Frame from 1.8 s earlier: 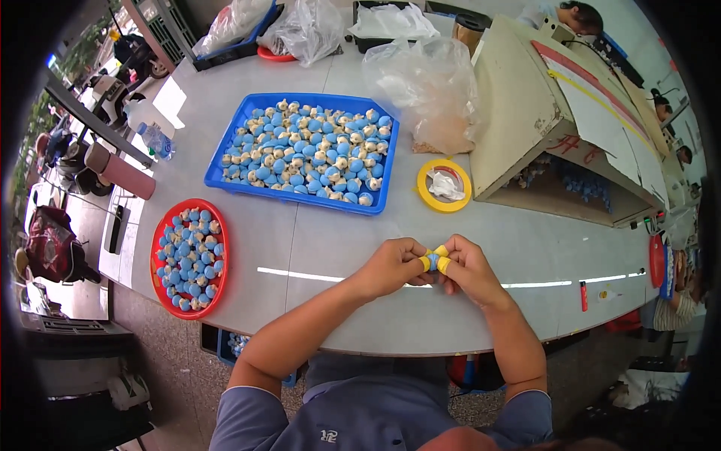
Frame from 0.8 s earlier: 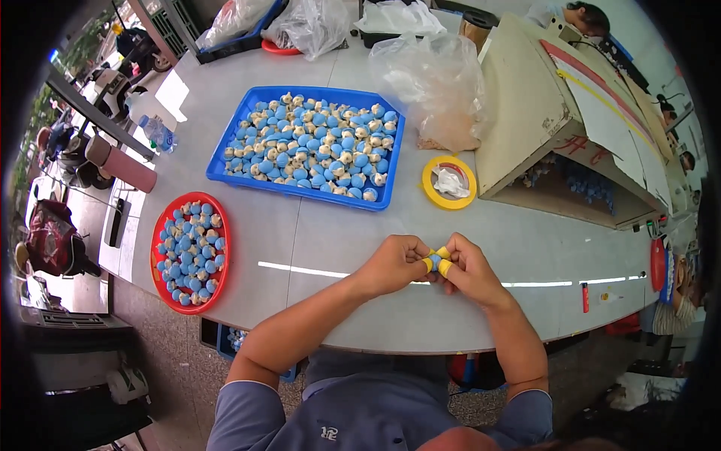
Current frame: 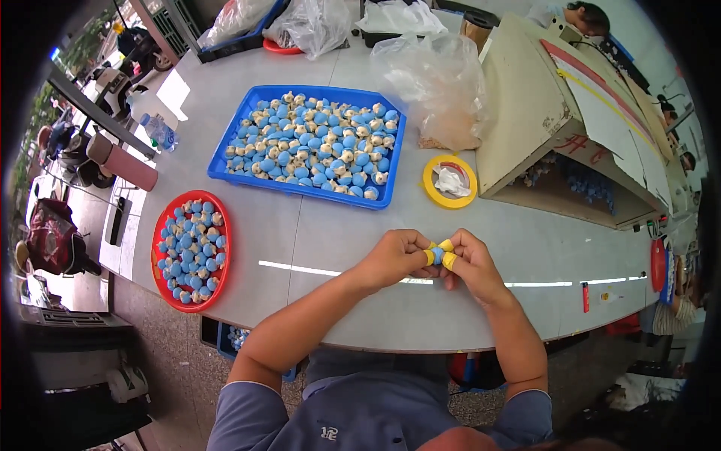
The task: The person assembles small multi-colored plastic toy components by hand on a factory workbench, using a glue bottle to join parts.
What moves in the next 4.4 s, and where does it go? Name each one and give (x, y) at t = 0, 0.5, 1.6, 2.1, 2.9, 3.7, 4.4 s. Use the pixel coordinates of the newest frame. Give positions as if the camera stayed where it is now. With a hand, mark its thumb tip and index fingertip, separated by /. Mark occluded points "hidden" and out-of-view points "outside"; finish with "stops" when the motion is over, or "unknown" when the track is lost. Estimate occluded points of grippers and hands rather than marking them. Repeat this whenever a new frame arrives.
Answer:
blue and cream toy figure: (437, 256) (436, 258) (437, 248) (440, 248) (303, 201) hidden hidden
left hand: (430, 255)/(433, 251) (430, 258)/(433, 253) (429, 243)/(436, 246) (435, 243)/(440, 245) (299, 203)/(299, 199) (316, 240)/(313, 241) (432, 243)/(431, 248)
right hand: (445, 255)/(447, 251) (444, 257)/(447, 253) (446, 248)/(445, 245) (448, 246)/(441, 242) (460, 234)/(457, 230) (457, 224)/(457, 216) (541, 174)/(543, 161)

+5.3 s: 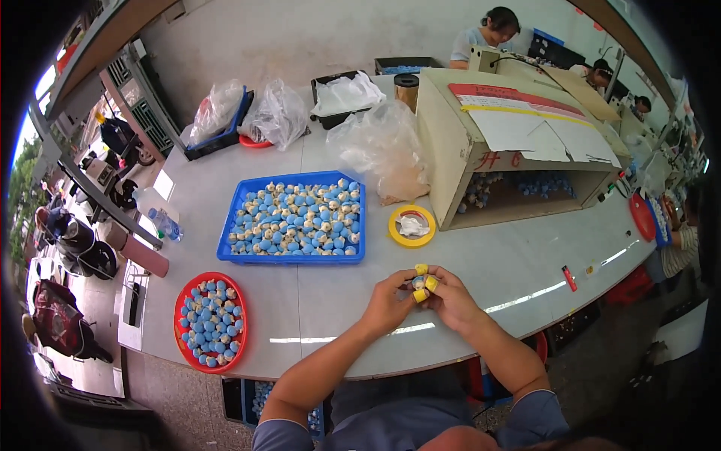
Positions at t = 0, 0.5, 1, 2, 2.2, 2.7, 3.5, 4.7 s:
blue and cream toy head: (419, 283) (414, 294) stops
small translucent glue bottle: (594, 268) (594, 268) (585, 257) (449, 291) stops
left hand: (424, 293)/(418, 271) (414, 296)/(414, 284) (417, 298)/(419, 286) (420, 307)/(425, 296) unknown
right hand: (430, 277)/(422, 269) (570, 280)/(587, 277) (578, 260)/(585, 259) (447, 300)/(451, 289) (443, 302)/(448, 290) (442, 302)/(447, 293) stops

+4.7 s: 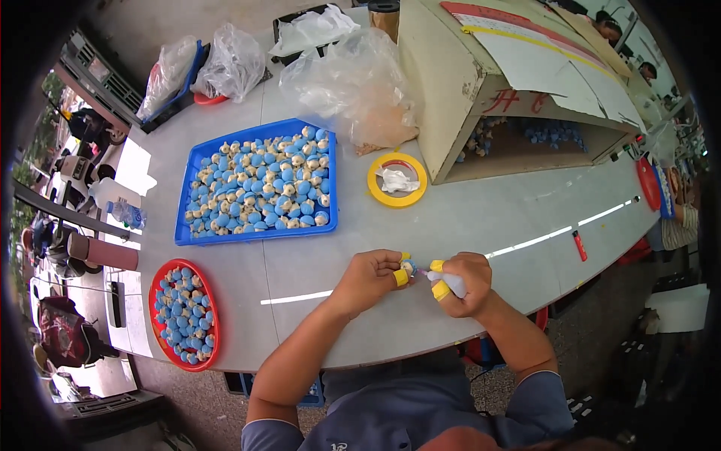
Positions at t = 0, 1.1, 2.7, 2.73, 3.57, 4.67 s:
blue and cream toy head: (407, 268) (395, 259) (414, 256) (414, 255) (420, 257) (414, 251)
small translucent glue bottle: (449, 283) (593, 236) (602, 242) stops
left hand: (405, 275)/(409, 261) (392, 268)/(394, 251) (413, 258)/(414, 250) (413, 258)/(416, 250) (412, 256)/(426, 245) (406, 252)/(417, 240)
right hand: (439, 279)/(446, 272) (579, 234)/(583, 233) (436, 256)/(429, 243) (436, 254)/(430, 242) (438, 251)/(435, 237) (529, 140)/(533, 132)

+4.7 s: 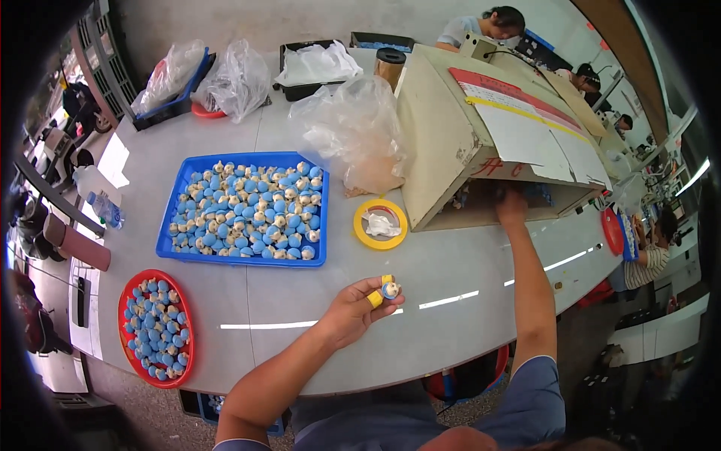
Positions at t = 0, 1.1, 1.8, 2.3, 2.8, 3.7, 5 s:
small blue toy body: hidden (470, 253) (496, 245) (494, 251) (456, 287) (419, 290) (403, 290)
right hand: (501, 195)/(504, 188) (479, 259)/(474, 249) (497, 248)/(493, 241) (493, 251)/(495, 246) (463, 286)/(457, 281) (428, 297)/(427, 284) (416, 294)/(407, 281)

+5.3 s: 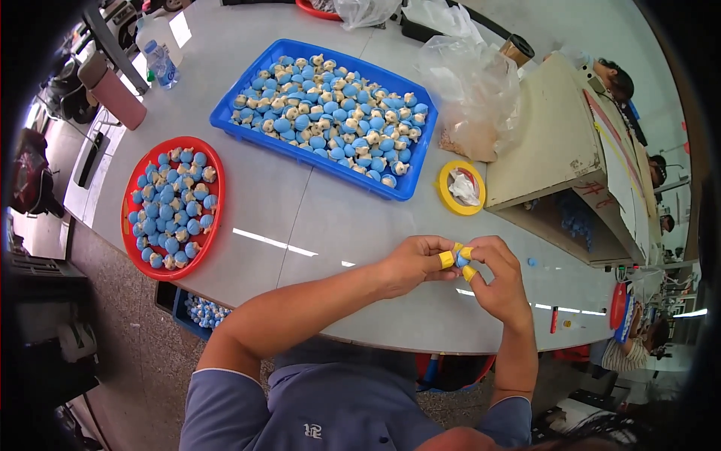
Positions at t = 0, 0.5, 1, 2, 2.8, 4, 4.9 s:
blue and cream toy head: (456, 258) (458, 259) (456, 259) (444, 274) (438, 274) (437, 279) (448, 265)
small blue toy body: (463, 260) (464, 261) (462, 261) (445, 268) hidden hidden (450, 262)
left hand: (457, 255)/(464, 251) (458, 253)/(464, 253) (456, 254)/(461, 251) (445, 259)/(445, 267) (440, 261)/(438, 266) (440, 265)/(439, 273) (442, 275)/(447, 256)
right hand: (475, 269)/(475, 256) (474, 270)/(477, 258) (472, 267)/(474, 252) (452, 255)/(440, 242) (448, 254)/(436, 246) (449, 261)/(437, 248) (453, 271)/(459, 258)

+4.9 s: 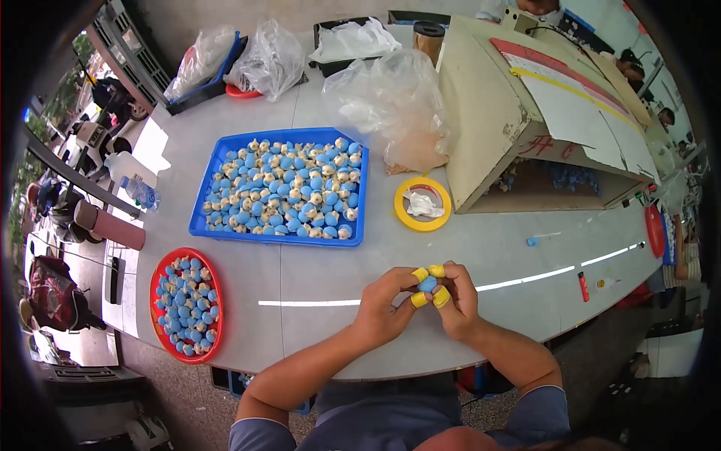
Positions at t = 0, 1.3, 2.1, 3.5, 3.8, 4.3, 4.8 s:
small blue toy body: (428, 283) (432, 298) (423, 271) (426, 278) stops
left hand: (426, 297)/(421, 279) (426, 304)/(423, 295) (414, 282)/(412, 272) (419, 284)/(419, 279) stops
right hand: (433, 291)/(435, 276) (435, 300)/(441, 299) (434, 273)/(428, 261) (434, 282)/(435, 278) stops

